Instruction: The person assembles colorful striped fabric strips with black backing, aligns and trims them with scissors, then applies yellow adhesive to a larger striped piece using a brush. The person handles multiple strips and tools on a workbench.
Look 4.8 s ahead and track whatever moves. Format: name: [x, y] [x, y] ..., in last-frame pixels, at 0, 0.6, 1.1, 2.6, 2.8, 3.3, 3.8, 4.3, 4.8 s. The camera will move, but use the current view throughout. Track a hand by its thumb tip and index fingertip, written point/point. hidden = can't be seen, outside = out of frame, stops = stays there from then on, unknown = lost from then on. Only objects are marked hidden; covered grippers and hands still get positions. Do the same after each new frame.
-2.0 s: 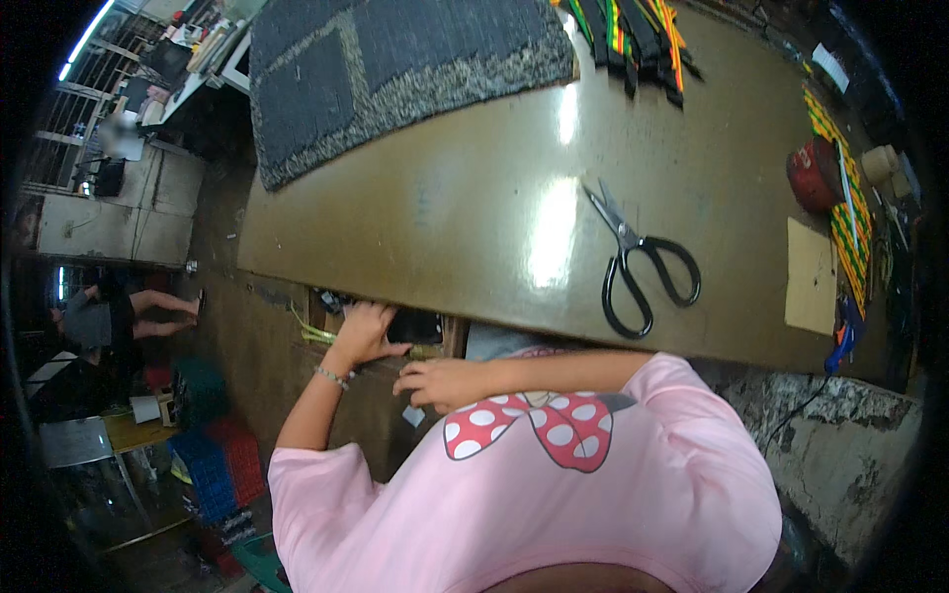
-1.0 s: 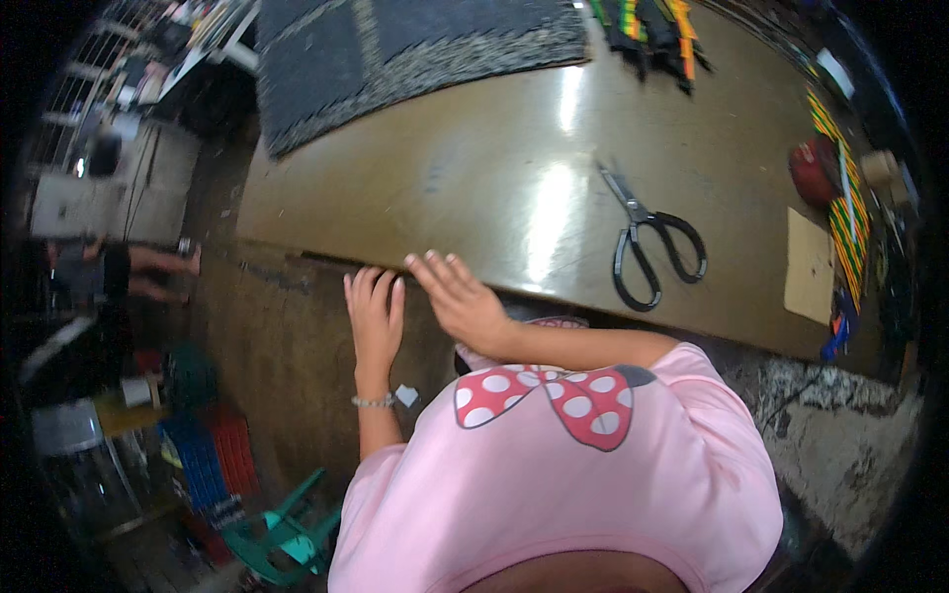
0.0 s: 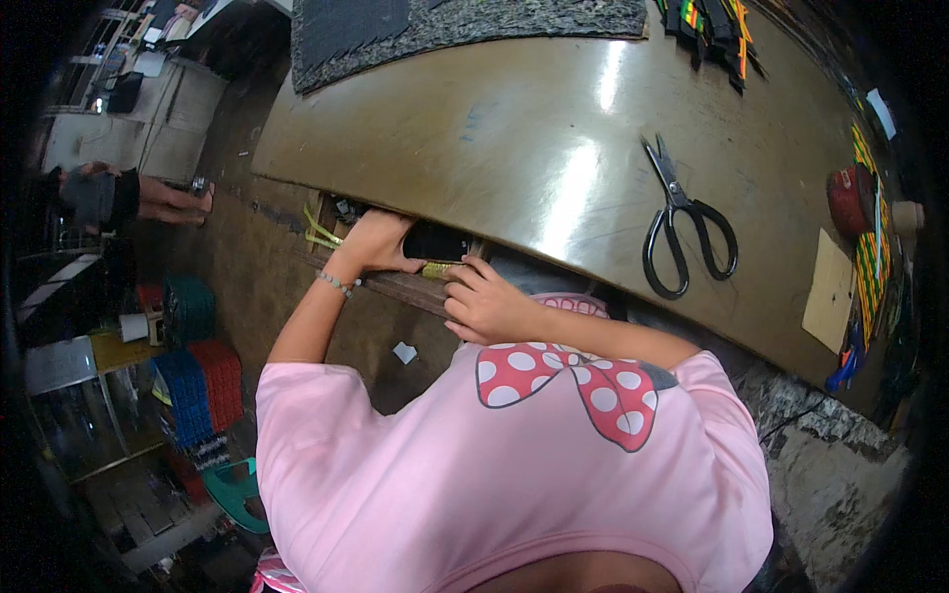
white toothbrush: [878, 211] [878, 211] [878, 211] [878, 211] [876, 215] [875, 203] [867, 206] [896, 272] [877, 256]
yellow and green striped fabric sheet: [870, 252] [870, 252] [870, 252] [870, 252] [870, 252] [870, 252] [870, 252] [870, 252] [863, 229]
left hand: [417, 265]/[419, 216] [418, 266]/[420, 213] [418, 265]/[417, 213] [409, 224]/[427, 218] [410, 218]/[428, 213] [377, 241]/[392, 234] [292, 101]/[291, 95] [528, 56]/[521, 26] [526, 61]/[523, 32]
right hand: [451, 327]/[457, 309] [446, 330]/[449, 309] [447, 331]/[450, 306] [824, 230]/[844, 234] [872, 224]/[874, 242] [873, 225]/[873, 225] [866, 227]/[869, 227] [887, 259]/[875, 269] [851, 269]/[873, 284]

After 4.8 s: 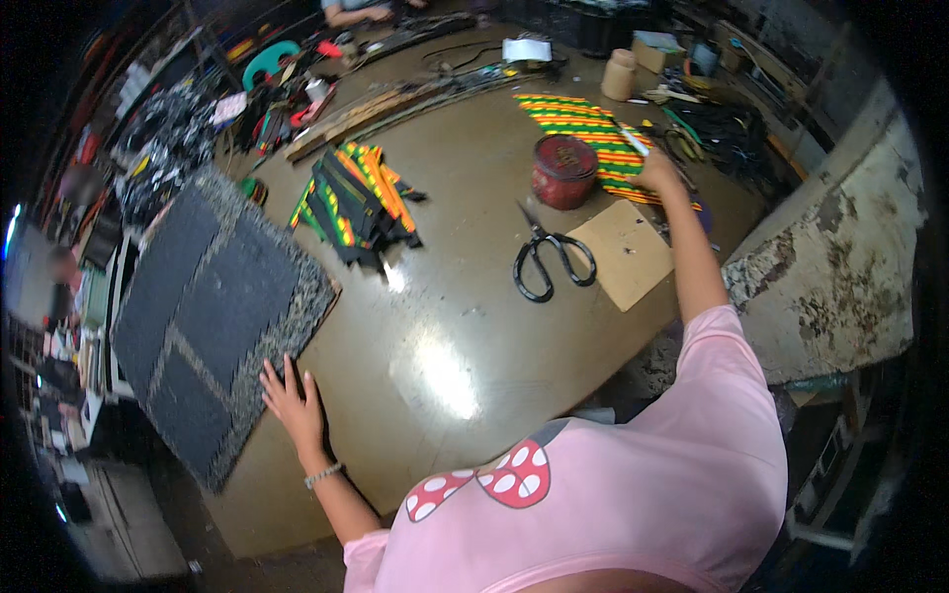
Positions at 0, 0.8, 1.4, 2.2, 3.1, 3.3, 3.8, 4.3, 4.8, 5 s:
white toothbrush: [633, 141] [629, 70] outside [290, 350] [278, 184] [276, 173] [345, 275] [531, 126] [523, 96] [351, 371]
yellow and green striped fabric sheet: [605, 145] [631, 123] [365, 14] [335, 357] [328, 442] stops
large dark work board: [216, 314] [216, 314] [216, 314] [216, 314] [236, 309] [244, 312] [343, 421] [338, 408] [338, 421] [338, 421]
red adhesive can: [564, 173] [564, 173] [564, 173] [564, 173] [564, 173] [564, 173] [564, 173] [548, 187] [508, 163] [375, 424]
round metal can lid: [565, 156] [565, 156] [565, 156] [565, 156] [565, 156] [565, 156] [565, 156] [553, 170] [521, 139] [363, 409]
left hand: [305, 376]/[285, 356] [317, 374]/[297, 357] [231, 358]/[269, 329] [365, 445]/[376, 408] [177, 422]/[189, 435] [175, 432]/[194, 438] [310, 575]/[326, 574] [322, 566]/[341, 567] [316, 548]/[290, 538] [410, 511]/[312, 472]
right hand: [630, 181]/[655, 155] [644, 84]/[645, 78] outside [219, 295]/[217, 269] [267, 205]/[291, 201] [275, 202]/[294, 204] [360, 301]/[373, 297] [524, 167]/[545, 167] [500, 214]/[518, 152] [391, 475]/[347, 382]

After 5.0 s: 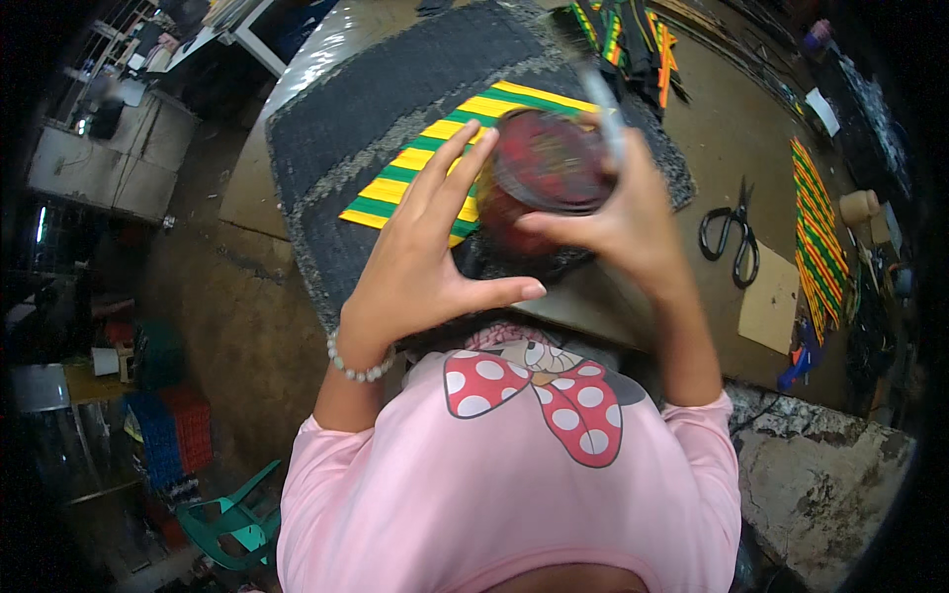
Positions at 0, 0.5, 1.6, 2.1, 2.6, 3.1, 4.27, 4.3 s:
white toothbrush: [607, 116] [571, 76] [561, 108] [419, 136] [411, 141] [368, 214] [581, 205] [583, 216]
yellow and green striped fabric sheet: [445, 156] [480, 166] [535, 168] stops
red adhesive can: [543, 181] [275, 171] [354, 202] [368, 210] [368, 214] [353, 213] stops
round metal can lid: [553, 159] [246, 170] [353, 199] [366, 203] [264, 223] [319, 188] stops
left hand: [516, 272]/[484, 142] [292, 184]/[231, 150] [390, 224]/[341, 160] [379, 182]/[367, 165] [231, 229]/[240, 195] [341, 263]/[280, 194] [390, 242]/[308, 211] [392, 244]/[308, 214]
right hand: [538, 223]/[589, 120] [581, 104]/[599, 99] [556, 150]/[556, 157] [404, 179]/[407, 182] [406, 168]/[419, 185] [411, 205]/[399, 190] [609, 231]/[604, 200] [613, 241]/[605, 212]

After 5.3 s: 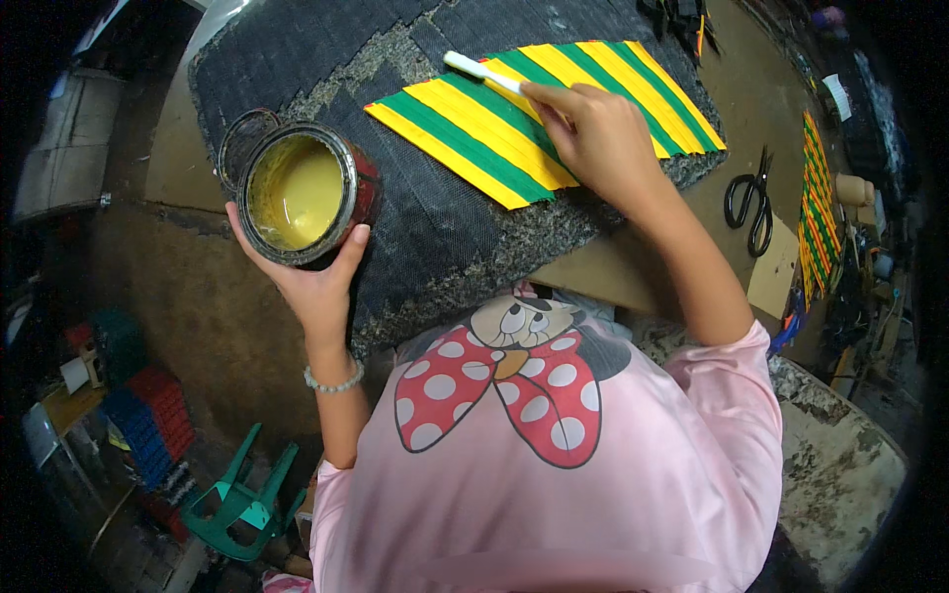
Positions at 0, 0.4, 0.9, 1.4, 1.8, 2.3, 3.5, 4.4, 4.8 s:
white toothbrush: [501, 80] [623, 186] [443, 191] [478, 319] [626, 193] [585, 183] [632, 211] [457, 107] [525, 155]
red adhesive can: [305, 194] [306, 195] [413, 199] [393, 172] [335, 203] [336, 208] stops
left hand: [361, 225]/[236, 203] [361, 221]/[236, 201] [454, 249]/[319, 176] [449, 224]/[298, 160] [401, 232]/[263, 203] [406, 239]/[266, 214] [401, 235]/[264, 213] [411, 243]/[268, 214] [410, 240]/[269, 215]
right hand: [548, 117]/[535, 94] [669, 233]/[658, 207] [529, 227]/[494, 204] [542, 296]/[509, 304] [653, 236]/[648, 207] [621, 235]/[613, 204] [677, 275]/[669, 239] [506, 146]/[489, 121] [581, 200]/[556, 171]

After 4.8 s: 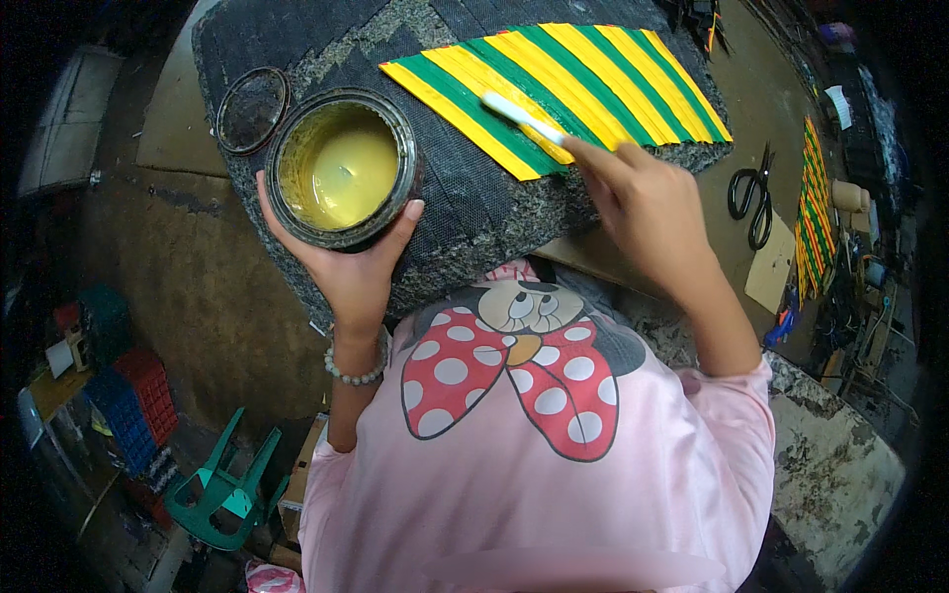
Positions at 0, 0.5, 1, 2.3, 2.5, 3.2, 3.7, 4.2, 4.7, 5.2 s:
white toothbrush: [540, 127] [608, 176] [438, 181] [469, 68] [541, 127] [469, 55] [548, 120] [629, 207] [546, 177] [422, 67]
red adhesive can: [344, 169] [367, 179] [388, 177] [360, 186] stops
left hand: [416, 207]/[268, 171] [433, 226]/[278, 175] [445, 231]/[298, 168] [430, 231]/[276, 181] [429, 234]/[276, 184] [426, 232]/[276, 183] [423, 228]/[274, 182] unknown
right hand: [595, 176]/[571, 145] [650, 236]/[640, 201] [511, 209]/[496, 186] [525, 108]/[509, 86] [600, 171]/[586, 147] [529, 93]/[510, 73] [611, 169]/[592, 143] [674, 268]/[663, 234] [599, 247]/[575, 197] [474, 100]/[450, 76]

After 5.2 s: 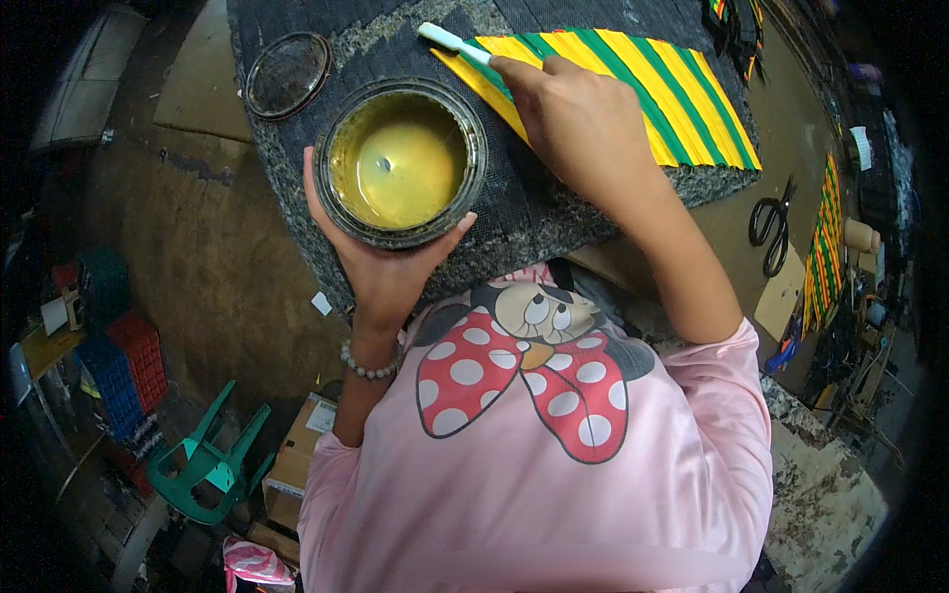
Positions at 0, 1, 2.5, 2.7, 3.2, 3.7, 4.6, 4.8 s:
white toothbrush: [474, 53] [531, 108] [458, 34] [535, 70] [528, 178] [645, 247] [686, 184] [666, 141]
red adhesive can: [396, 162] [400, 162] [405, 160] [412, 162] [448, 167] [432, 134] [374, 165] [377, 168]
right hand: [524, 96]/[502, 67] [583, 162]/[562, 129] [499, 67]/[491, 41] [593, 127]/[578, 105] [598, 205]/[579, 194] [722, 271]/[676, 260] [705, 218]/[706, 200] [687, 174]/[686, 157]

